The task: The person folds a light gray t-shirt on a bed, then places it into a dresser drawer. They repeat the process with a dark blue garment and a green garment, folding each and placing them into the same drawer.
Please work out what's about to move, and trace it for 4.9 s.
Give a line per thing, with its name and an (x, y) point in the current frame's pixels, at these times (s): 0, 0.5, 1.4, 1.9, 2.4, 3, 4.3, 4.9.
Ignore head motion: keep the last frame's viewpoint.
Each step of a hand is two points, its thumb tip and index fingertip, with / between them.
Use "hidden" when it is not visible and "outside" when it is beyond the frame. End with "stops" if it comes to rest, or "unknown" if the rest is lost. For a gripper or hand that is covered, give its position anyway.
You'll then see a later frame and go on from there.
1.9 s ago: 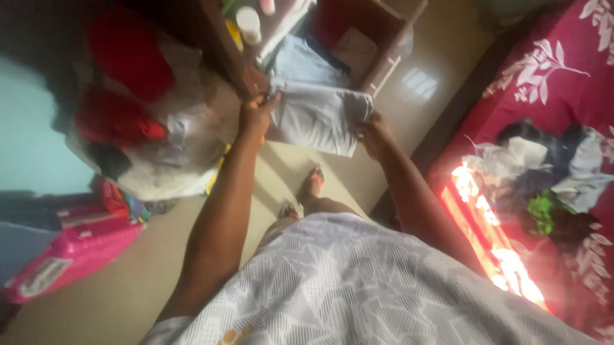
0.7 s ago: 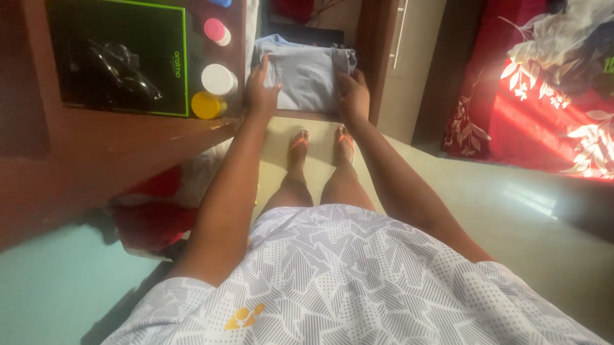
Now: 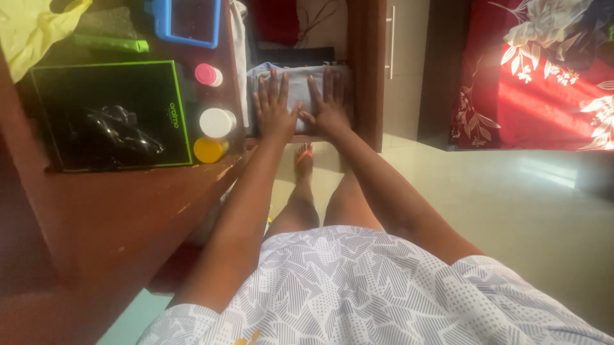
navy and white shorts: (568, 50) (568, 50) (568, 50) (568, 50) (568, 50) (568, 50) (565, 24) outside
left hand: (299, 103)/(285, 74) (302, 103)/(284, 74) (303, 107)/(287, 72) (361, 116)/(355, 93) (538, 116)/(539, 98) outside outside outside
right hand: (301, 116)/(310, 78) (298, 117)/(311, 77) (311, 116)/(317, 82) (374, 121)/(377, 99) (570, 131)/(571, 111) outside outside outside

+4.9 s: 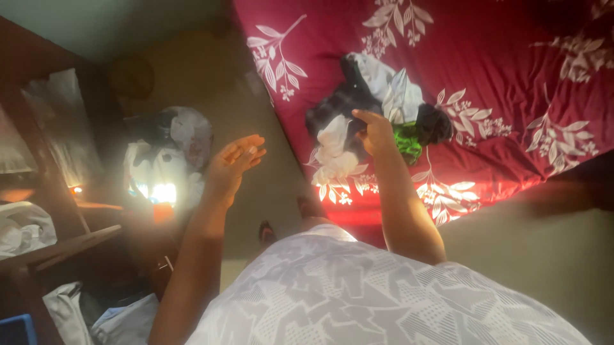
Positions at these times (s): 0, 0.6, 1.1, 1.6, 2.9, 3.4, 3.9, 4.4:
navy and white shorts: (349, 153) (225, 183) (143, 215) (165, 211) (152, 213) (160, 191) (158, 224) (150, 222)
left hand: (252, 151)/(257, 139) (171, 193)/(168, 180) (95, 266)/(81, 254) (12, 279)/outside (36, 296)/outside (83, 221)/(72, 221) (112, 228)/(97, 225) (115, 239)/(90, 233)
right hand: (358, 115)/(357, 112) (209, 151)/(196, 149) (162, 139)/(153, 139) (215, 166)/(217, 150) (220, 150)/(216, 133) (166, 162)/(165, 143) (133, 229)/(129, 211) (152, 256)/(114, 237)

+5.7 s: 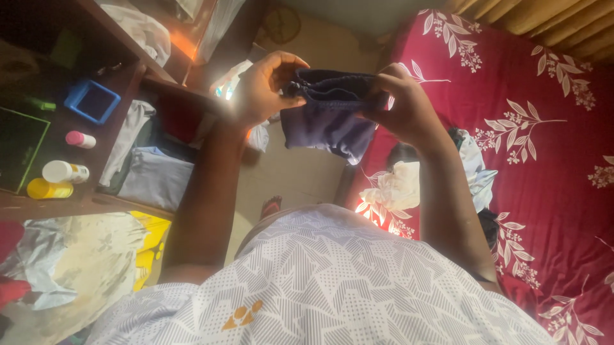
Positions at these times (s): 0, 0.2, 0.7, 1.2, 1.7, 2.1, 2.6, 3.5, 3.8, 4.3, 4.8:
navy and white shorts: (329, 113) (332, 117) (343, 92) (338, 113) (338, 108) (339, 110) (316, 81) (345, 98) (345, 101) (348, 127) (336, 106)
left hand: (302, 100)/(303, 71) (302, 99)/(302, 82) (319, 80)/(314, 74) (300, 80)/(293, 63) (305, 97)/(312, 75) (299, 87)/(302, 76) (279, 61)/(282, 48) (310, 74)/(320, 59) (330, 80)/(331, 57) (361, 112)/(357, 84) (349, 96)/(341, 71)
right hand: (359, 115)/(368, 99) (366, 114)/(375, 94) (385, 95)/(385, 73) (388, 94)/(387, 72) (377, 110)/(375, 93) (374, 109)/(381, 95) (321, 142)/(329, 133) (371, 82)/(378, 67) (366, 89)/(371, 72) (361, 101)/(366, 78) (357, 120)/(362, 87)

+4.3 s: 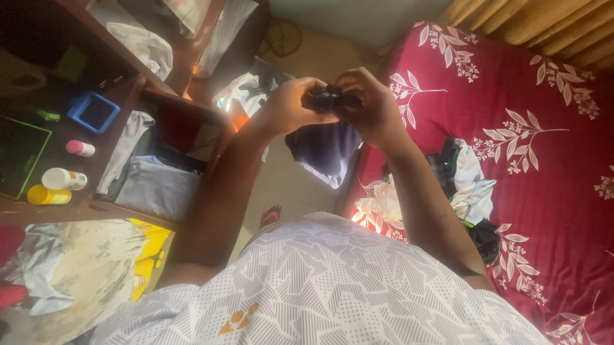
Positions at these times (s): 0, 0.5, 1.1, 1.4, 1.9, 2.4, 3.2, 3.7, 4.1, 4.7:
navy and white shorts: (324, 134) (311, 114) (309, 125) (315, 126) (316, 122) (312, 124) (312, 124) (280, 102) (277, 102) (230, 116)
left hand: (335, 119)/(333, 92) (321, 104)/(312, 80) (291, 116)/(290, 88) (279, 99)/(280, 87) (279, 94)/(283, 95) (274, 98)/(280, 85) (274, 102)/(269, 93) (242, 75)/(250, 62) (236, 69)/(255, 63) (173, 88)/(214, 81)
right hand: (336, 109)/(340, 87) (335, 128)/(338, 96) (329, 138)/(332, 117) (345, 112)/(347, 90) (360, 100)/(372, 67) (353, 105)/(349, 93) (347, 118)/(350, 107) (290, 154)/(299, 146) (299, 118)/(313, 81) (246, 115)/(242, 101)

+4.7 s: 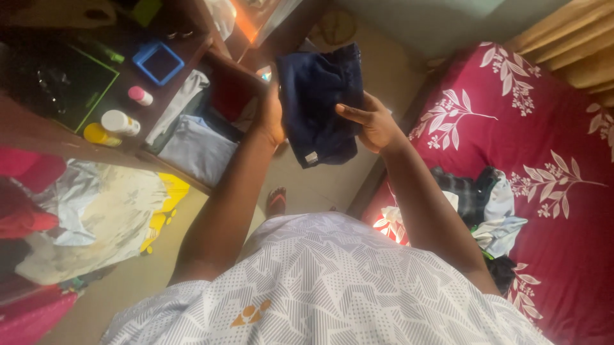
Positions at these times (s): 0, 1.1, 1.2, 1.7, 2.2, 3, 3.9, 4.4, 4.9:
navy and white shorts: (320, 103) (244, 58) (246, 55) (267, 42) (285, 71) (275, 72) (301, 43) (283, 46) (292, 48)
left hand: (275, 63)/(313, 64) (219, 55)/(210, 35) (218, 54)/(209, 36) (250, 66)/(246, 61) (287, 72)/(289, 38) (285, 83)/(283, 32) (252, 24)/(279, 53) (254, 34)/(298, 45) (267, 37)/(299, 45)
right hand: (341, 107)/(335, 91) (281, 70)/(299, 57) (281, 70)/(291, 77) (297, 42)/(291, 18) (302, 57)/(292, 21) (305, 49)/outside (321, 32)/(319, 16) (295, 78)/(289, 59) (312, 53)/(308, 48)

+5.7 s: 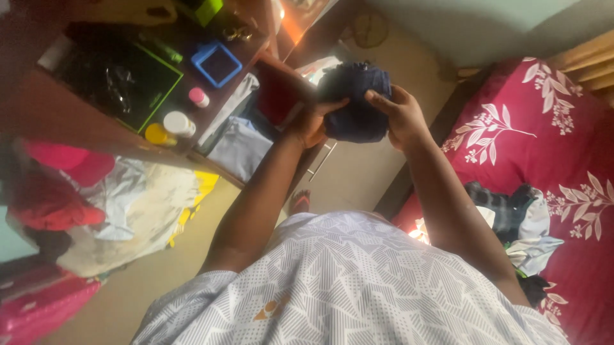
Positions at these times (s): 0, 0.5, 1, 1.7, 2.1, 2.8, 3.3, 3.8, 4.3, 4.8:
navy and white shorts: (354, 102) (300, 109) (295, 115) (302, 117) (303, 117) (329, 107) hidden hidden hidden hidden
green patterned garment: (519, 273) (519, 273) (519, 273) (519, 273) (519, 273) (519, 273) (519, 273) (519, 273) (511, 276) (545, 264)
left hand: (344, 98)/(350, 85) (296, 107)/(288, 93) (290, 118)/(289, 110) (295, 115)/(287, 103) (296, 130)/(298, 120) (405, 141)/(409, 129) (493, 224)/(502, 215) (552, 251)/(560, 244) (547, 238)/(547, 229) (560, 232)/(553, 225)
right hand: (372, 94)/(368, 85) (314, 112)/(315, 97) (303, 121)/(306, 110) (311, 121)/(311, 123) (305, 129)/(306, 131) (418, 137)/(417, 131) (492, 227)/(492, 224) (491, 251)/(489, 250) (486, 253)/(487, 250) (574, 278)/(570, 277)

